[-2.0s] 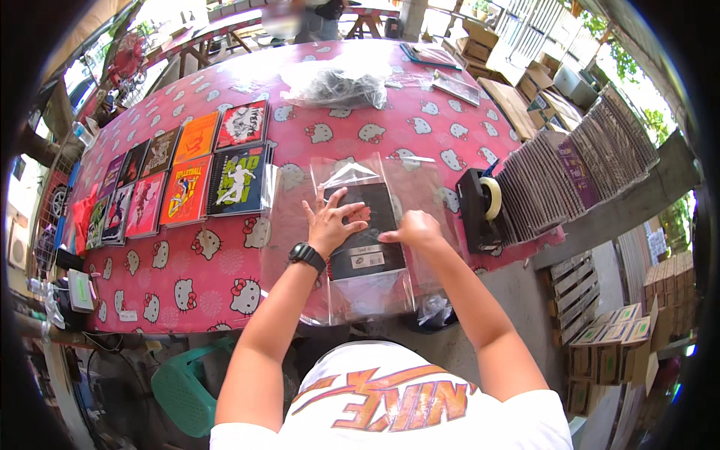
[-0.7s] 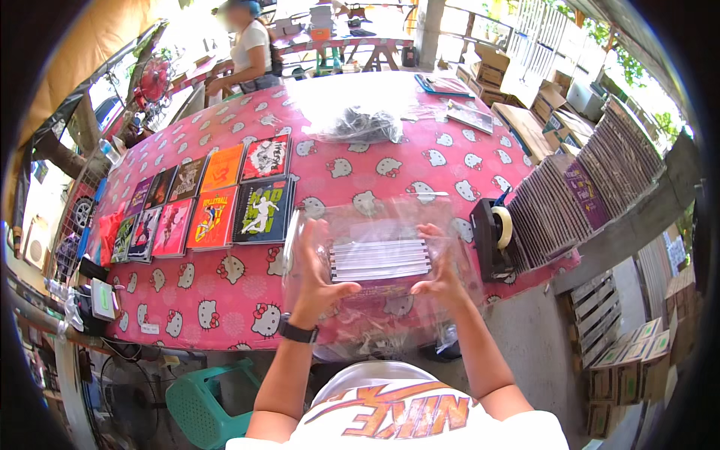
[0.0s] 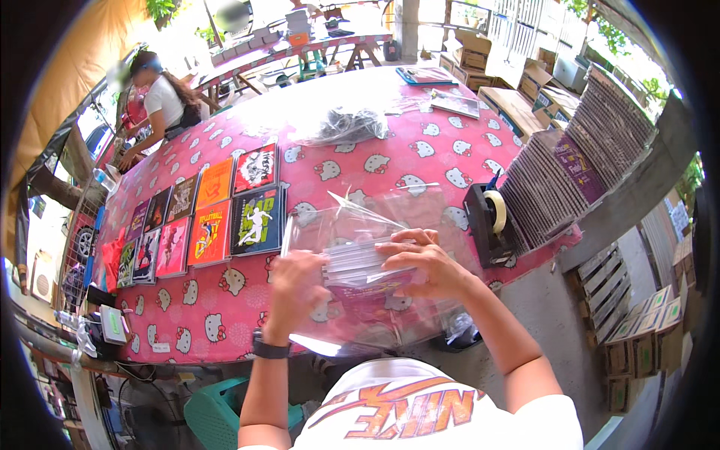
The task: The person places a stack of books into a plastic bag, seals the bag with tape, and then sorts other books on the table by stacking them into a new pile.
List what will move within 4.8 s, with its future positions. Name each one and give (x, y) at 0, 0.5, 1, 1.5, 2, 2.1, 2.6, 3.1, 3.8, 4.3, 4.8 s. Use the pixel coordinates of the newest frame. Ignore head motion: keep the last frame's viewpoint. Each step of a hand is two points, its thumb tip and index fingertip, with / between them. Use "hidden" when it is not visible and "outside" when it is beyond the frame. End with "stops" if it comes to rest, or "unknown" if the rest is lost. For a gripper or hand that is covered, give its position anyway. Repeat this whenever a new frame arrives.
stack of spiral notebooks in a clear plastic bag: (362, 272) (368, 272) (365, 270) (364, 264) (376, 265) (381, 264) (380, 265) (366, 273) (372, 264) (377, 272) (372, 274)
left hand: (334, 289)/(323, 260) (348, 303)/(339, 258) (320, 181)/(325, 175) (358, 325)/(366, 269) (351, 322)/(364, 269) (352, 320)/(361, 271) (348, 317)/(364, 270) (351, 319)/(375, 266) (366, 276)/(349, 234) (380, 245)/(379, 236) (366, 277)/(364, 265)
right hand: (403, 291)/(389, 268) (408, 296)/(384, 271) (407, 299)/(382, 268) (410, 313)/(373, 280) (514, 230)/(508, 229) (516, 240)/(516, 243) (505, 267)/(504, 271) (365, 257)/(390, 243) (412, 210)/(413, 214) (402, 232)/(394, 195) (396, 271)/(393, 259)

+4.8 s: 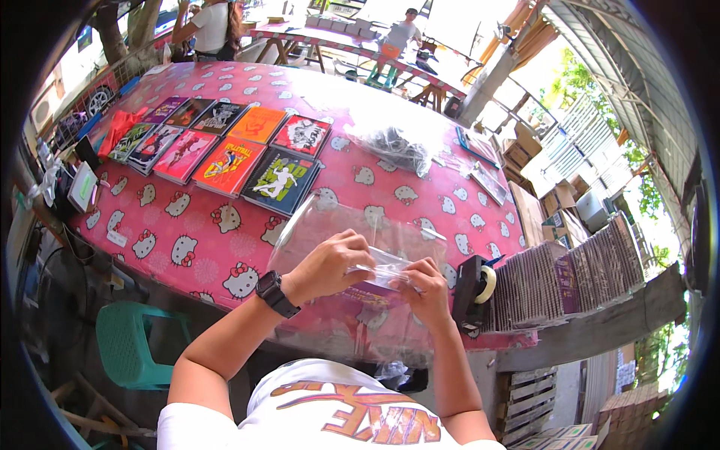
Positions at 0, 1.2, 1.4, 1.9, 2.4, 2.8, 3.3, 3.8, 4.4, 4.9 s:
stack of spiral notebooks in a clear plastic bag: (375, 281) (385, 272) (383, 271) (381, 270) (381, 270) (380, 270) (384, 269) (375, 269) (374, 273) (380, 273)
left hand: (369, 281)/(374, 270) (388, 314)/(404, 267) (384, 313)/(405, 267) (380, 316)/(406, 268) (384, 312)/(408, 268) (383, 313)/(408, 269) (389, 310)/(411, 271) (379, 306)/(401, 265) (385, 309)/(410, 270) (381, 288)/(404, 246)
right hand: (394, 289)/(397, 277) (408, 248)/(404, 259) (488, 298)/(486, 302) (469, 339)/(468, 342) (406, 211)/(408, 228) (411, 234)/(410, 246) (557, 338)/(517, 345) (541, 405)/(507, 412) (372, 254)/(374, 259) (401, 270)/(402, 260)

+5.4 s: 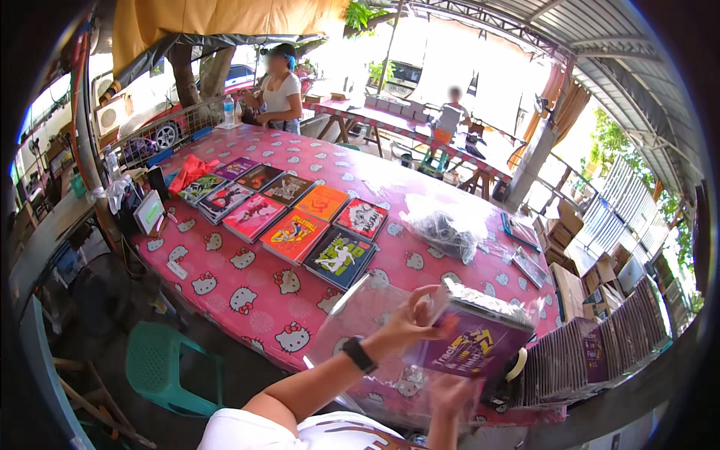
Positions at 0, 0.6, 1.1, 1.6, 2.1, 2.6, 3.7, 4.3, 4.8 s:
stack of spiral notebooks in a clear plastic bag: (472, 335) (422, 356) (423, 359) (429, 358) (432, 359) (412, 357) (422, 358) stops
left hand: (442, 332)/(440, 292) (411, 308)/(415, 297) (439, 292)/(437, 299) (458, 322)/(470, 312) (419, 377)/(418, 364) (388, 335)/(385, 321) (380, 391)/(419, 358) stops
right hand: (481, 374)/(465, 353) (470, 345)/(475, 323) (453, 356)/(468, 337) (468, 372)/(469, 367) (433, 389)/(438, 361) (429, 390)/(419, 366) (512, 388)/(510, 395) (498, 394)/(496, 397) (492, 412)/(491, 418)

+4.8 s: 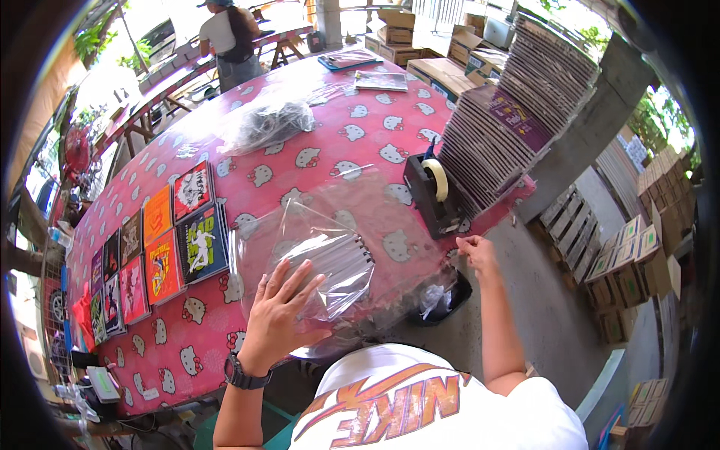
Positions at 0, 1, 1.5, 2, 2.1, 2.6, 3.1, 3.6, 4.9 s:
stack of spiral notebooks in a clear plastic bag: (331, 271) (328, 270) (327, 270) (328, 274) (335, 270) (327, 268) (317, 282) (323, 280) (322, 274)
right hand: (458, 239)/(462, 244) (452, 240)/(455, 244) (467, 240)/(471, 246) (490, 220)/(489, 219) (475, 204)/(476, 207) (379, 247)/(397, 212) (335, 213)/(334, 203) (330, 239)/(324, 214) (324, 216)/(323, 207)

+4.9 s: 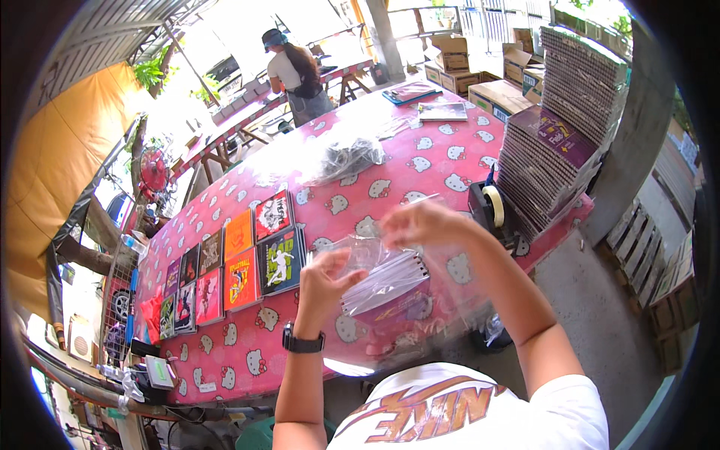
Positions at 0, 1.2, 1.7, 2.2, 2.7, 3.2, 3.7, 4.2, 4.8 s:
stack of spiral notebooks in a clear plastic bag: (385, 289) (385, 291) (387, 289) (387, 293) (389, 300) (384, 304) (384, 285) (389, 296) (395, 297)
left hand: (358, 264)/(351, 257) (363, 273)/(357, 254) (356, 283)/(351, 281) (372, 274)/(359, 258) (382, 308)/(372, 295) (375, 308)/(374, 297) (365, 255)/(361, 253) (397, 341)/(395, 340) (398, 333)/(370, 316)
right hand: (387, 239)/(387, 232) (350, 248)/(347, 242) (394, 276)/(386, 256) (375, 278)/(377, 261) (399, 302)/(389, 290) (406, 292)/(396, 283) (377, 254)/(386, 250) (411, 334)/(417, 321) (515, 231)/(519, 238)

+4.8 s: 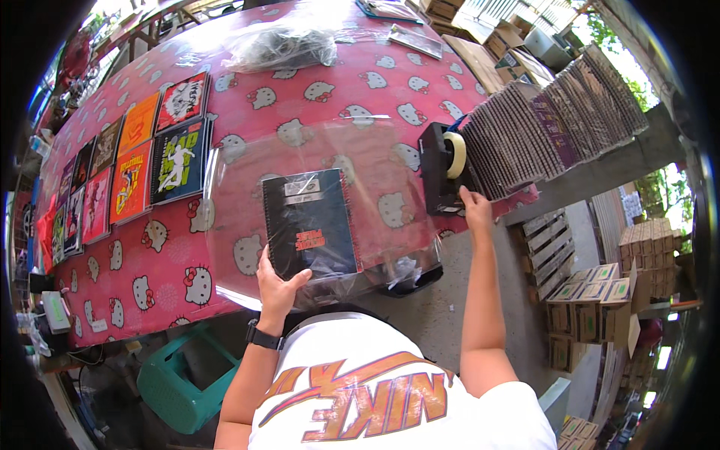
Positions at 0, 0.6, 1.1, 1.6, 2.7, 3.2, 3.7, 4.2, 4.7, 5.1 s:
stack of spiral notebooks in a clear plastic bag: (309, 225) (309, 226) (308, 225) (435, 184) hidden hidden hidden hidden hidden hidden
navy and green badminton notebook: (179, 162) (179, 162) (179, 162) (179, 162) (179, 162) (174, 162) (179, 282) (148, 288) (171, 308) (139, 331)
red and white notebook: (182, 101) (182, 101) (182, 101) (182, 101) (182, 101) (182, 101) (182, 101) (137, 209) (115, 288) (121, 273)
red-orange volleyball notebook: (132, 182) (132, 182) (132, 182) (132, 182) (132, 182) (132, 182) (132, 182) (132, 182) (135, 297) (112, 298)
left hand: (307, 271)/(276, 243) (308, 272)/(270, 245) (304, 262)/(268, 242) (364, 250)/(362, 192) (271, 238)/(269, 215) (168, 279)/(171, 268) (158, 282)/(160, 274) (123, 288)/(136, 282) (127, 308)/(129, 308) (105, 312)/(109, 307)
right hand: (461, 188)/(461, 196) (406, 229)/(405, 237) (334, 234)/(353, 208) (484, 228)/(489, 173) (527, 116)/(550, 97) (182, 210)/(172, 166) (168, 160)/(165, 146) (134, 198)/(137, 191) (119, 242)/(113, 231) (147, 133)/(148, 129)

